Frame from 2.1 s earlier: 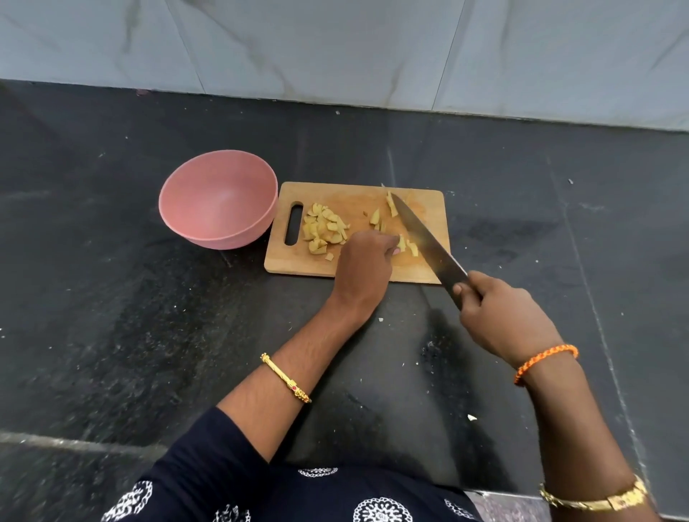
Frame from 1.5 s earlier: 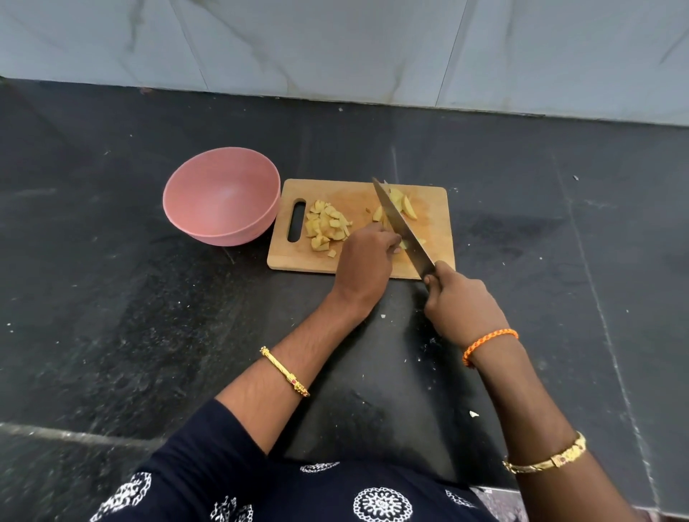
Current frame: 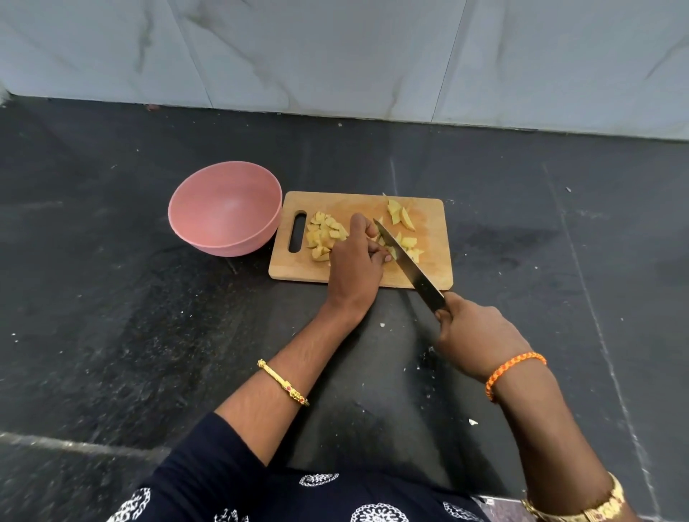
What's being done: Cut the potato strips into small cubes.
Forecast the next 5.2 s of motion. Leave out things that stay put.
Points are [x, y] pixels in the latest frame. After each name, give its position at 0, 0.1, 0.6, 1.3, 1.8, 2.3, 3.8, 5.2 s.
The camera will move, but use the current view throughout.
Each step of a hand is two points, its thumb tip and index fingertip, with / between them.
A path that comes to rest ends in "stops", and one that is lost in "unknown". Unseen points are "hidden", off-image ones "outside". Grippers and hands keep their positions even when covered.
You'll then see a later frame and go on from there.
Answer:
large kitchen knife with black handle: [422, 283] [429, 287] [450, 256] [449, 247] [440, 258] [440, 257] [423, 251] [420, 253]
left hand: [385, 249]/[377, 233] [387, 250]/[379, 234] [379, 210]/[405, 183] [396, 224]/[418, 210] [397, 221]/[400, 212] [400, 214]/[397, 206] [376, 215]/[385, 195] [379, 215]/[379, 166]
right hand: [437, 309]/[434, 310] [448, 310]/[441, 313] [457, 278]/[453, 293] [456, 266]/[453, 285] [446, 277]/[444, 295] [447, 277]/[443, 293] [432, 273]/[428, 274] [435, 290]/[432, 281]

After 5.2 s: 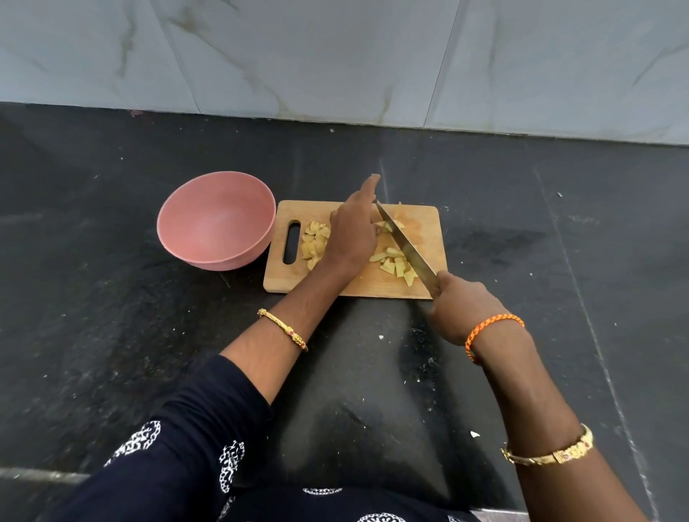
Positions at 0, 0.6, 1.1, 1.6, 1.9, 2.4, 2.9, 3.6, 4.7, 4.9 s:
large kitchen knife with black handle: [418, 264] [414, 255] [429, 269] [420, 276] [412, 271] [432, 275] [413, 269] [432, 272] [416, 269] [410, 270]
left hand: [375, 224]/[374, 174] [369, 221]/[361, 171] [367, 218]/[360, 174] [372, 234]/[374, 233] [368, 230]/[371, 228] [364, 230]/[367, 233] [358, 232]/[350, 221] [385, 253]/[381, 241] [389, 245]/[386, 235] [383, 243]/[385, 234]
right hand: [434, 301]/[430, 291] [427, 273]/[424, 281] [445, 284]/[437, 287] [435, 290]/[432, 301] [427, 286]/[422, 288] [453, 290]/[446, 288] [429, 284]/[423, 283] [442, 295]/[438, 311] [428, 298]/[429, 311] [423, 295]/[424, 308]

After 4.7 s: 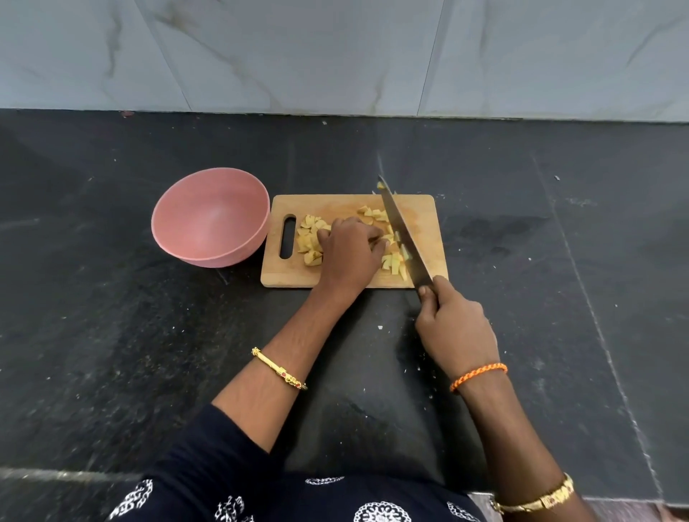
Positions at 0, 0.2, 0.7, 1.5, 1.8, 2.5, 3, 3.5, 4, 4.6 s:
large kitchen knife with black handle: [412, 257] [406, 259] [411, 267] [422, 250] [415, 257] [419, 263] [433, 253] [447, 248] [453, 253] [408, 277]
bunch of cut potato pieces: [390, 246] [386, 247] [387, 250] [389, 238] [380, 235] [380, 235] [380, 235] [380, 235] [384, 228] [371, 231]
left hand: [385, 235]/[382, 225] [379, 234]/[381, 225] [383, 235]/[385, 235] [418, 236]/[399, 215] [395, 211]/[380, 207] [351, 198]/[351, 197] [364, 222]/[353, 209] [418, 300]/[419, 283] [393, 242]/[391, 239] [386, 257]/[382, 247]
right hand: [425, 287]/[427, 299] [420, 283]/[422, 297] [428, 297]/[427, 298] [437, 274]/[433, 282] [421, 276]/[420, 293] [431, 284]/[424, 291] [438, 277]/[429, 284] [449, 269]/[439, 281] [455, 273]/[445, 283] [422, 301]/[420, 308]

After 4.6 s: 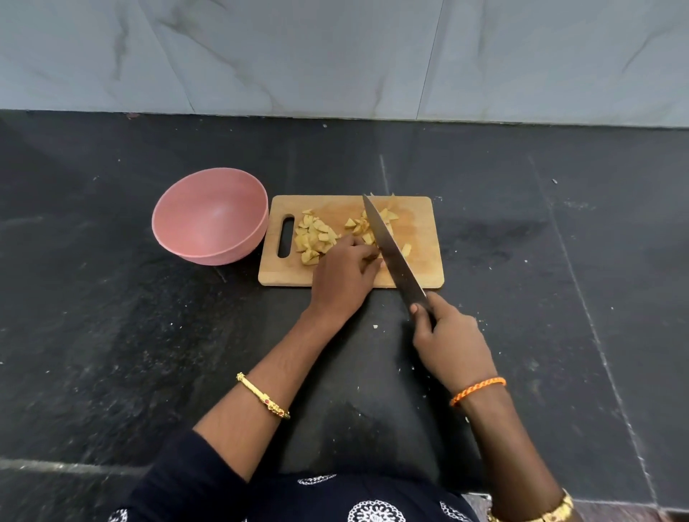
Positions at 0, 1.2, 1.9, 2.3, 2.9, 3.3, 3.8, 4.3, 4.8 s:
large kitchen knife with black handle: [404, 277] [418, 261] [414, 261] [410, 246] [418, 248] [410, 252] [440, 229] [420, 241] [421, 253]
bunch of cut potato pieces: [367, 230] [387, 228] [381, 229] [370, 233] stops
left hand: [382, 257]/[379, 247] [391, 238]/[391, 230] [381, 231]/[383, 230] [347, 221]/[348, 213] [360, 236]/[358, 231] [344, 223]/[356, 210] [367, 194]/[397, 181] [382, 202]/[385, 202] [378, 203]/[367, 182]
right hand: [417, 300]/[415, 308] [430, 286]/[427, 291] [429, 285]/[426, 292] [419, 267]/[418, 278] [428, 272]/[425, 284] [429, 269]/[428, 274] [455, 255]/[452, 269] [432, 262]/[427, 275] [434, 277]/[427, 283]

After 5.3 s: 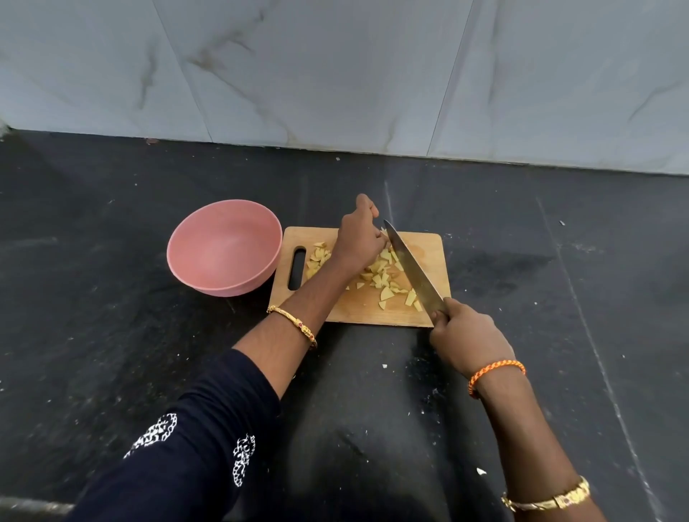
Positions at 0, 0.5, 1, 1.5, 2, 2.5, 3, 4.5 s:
large kitchen knife with black handle: [422, 285] [453, 296] [415, 298] [430, 346] [390, 344] [374, 312] [383, 313] [396, 317]
bunch of cut potato pieces: [380, 272] [374, 272] [374, 272] [362, 273] [379, 280] [360, 276] stops
left hand: [385, 238]/[377, 213] [359, 228]/[357, 221] [299, 286]/[303, 267] [321, 250]/[308, 232] [360, 241]/[351, 228] [376, 309]/[336, 240] [391, 297]/[343, 217] [367, 244]/[366, 243]
right hand: [436, 311]/[431, 318] [463, 322]/[457, 332] [440, 328]/[437, 316] [452, 349]/[445, 317] [407, 366]/[409, 338] [417, 335]/[408, 317] [418, 340]/[409, 340] [424, 329]/[428, 319]

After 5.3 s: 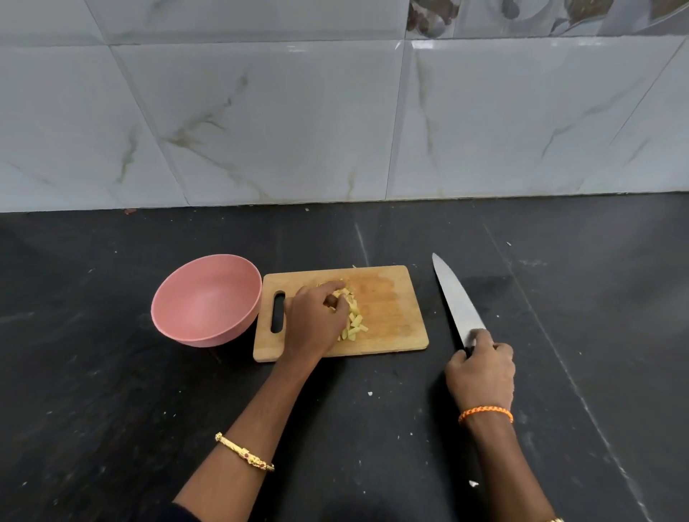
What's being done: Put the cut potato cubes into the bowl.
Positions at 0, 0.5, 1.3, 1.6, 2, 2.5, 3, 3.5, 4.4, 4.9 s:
large kitchen knife with black handle: [466, 315] [448, 302] stops
bunch of cut potato pieces: [349, 315] [349, 315] [338, 298] [341, 292] [340, 289] [336, 288] [276, 243] [215, 313] stops
left hand: [343, 290]/[343, 275] [327, 295]/[309, 266] [333, 324]/[330, 292] [334, 313]/[330, 290] [334, 308]/[334, 292] [334, 299]/[333, 285] [270, 253]/[268, 239] [199, 285]/[201, 285] [204, 289]/[208, 255] [201, 274]/[194, 244]
right hand: [464, 355]/[470, 341] [391, 295]/[391, 286] [339, 331]/[336, 284] [341, 318]/[336, 281] [346, 308]/[339, 286] [336, 292]/[333, 286] [283, 243]/[276, 249] [211, 261]/[211, 269] [215, 272]/[210, 270] [221, 251]/[212, 251]

